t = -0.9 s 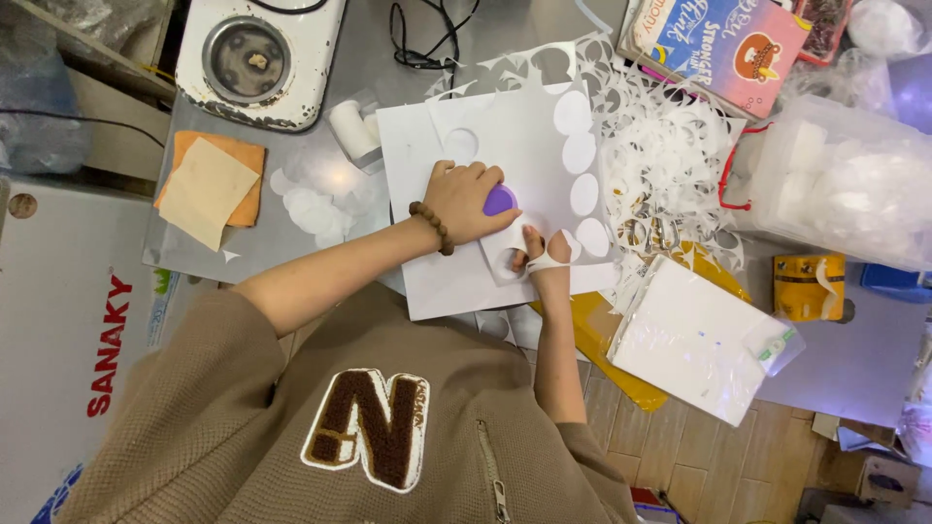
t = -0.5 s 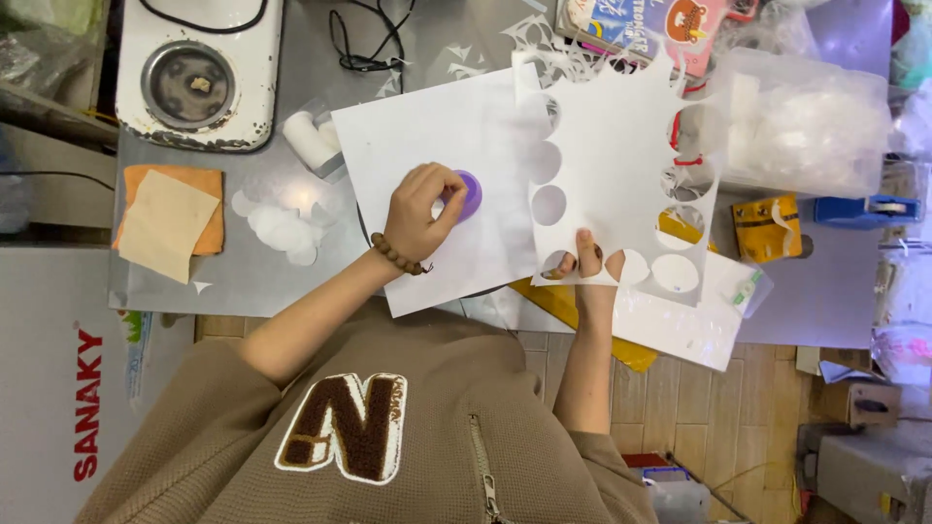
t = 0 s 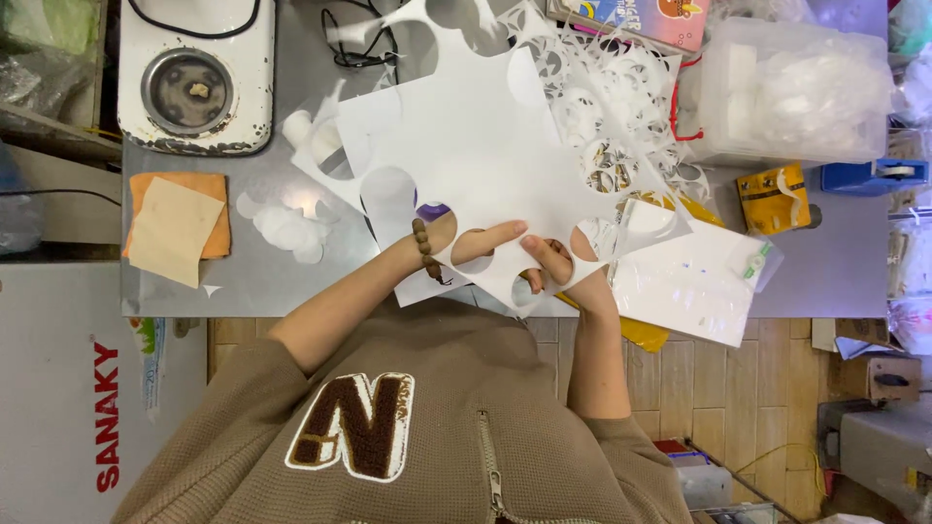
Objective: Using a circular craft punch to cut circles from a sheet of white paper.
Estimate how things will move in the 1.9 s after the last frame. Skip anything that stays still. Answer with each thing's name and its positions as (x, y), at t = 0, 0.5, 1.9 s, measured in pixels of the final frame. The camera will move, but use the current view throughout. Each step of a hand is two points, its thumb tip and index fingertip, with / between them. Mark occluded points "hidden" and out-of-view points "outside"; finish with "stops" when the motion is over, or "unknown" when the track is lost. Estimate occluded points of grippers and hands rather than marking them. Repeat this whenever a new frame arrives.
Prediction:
white paper sheet with circular holes: (488, 160) (355, 180) (394, 206)
left hand: (526, 240)/(516, 252) (443, 206)/(469, 210) (455, 234)/(469, 233)
right hand: (525, 240)/(523, 240) (621, 186)/(627, 172) (615, 168)/(621, 160)

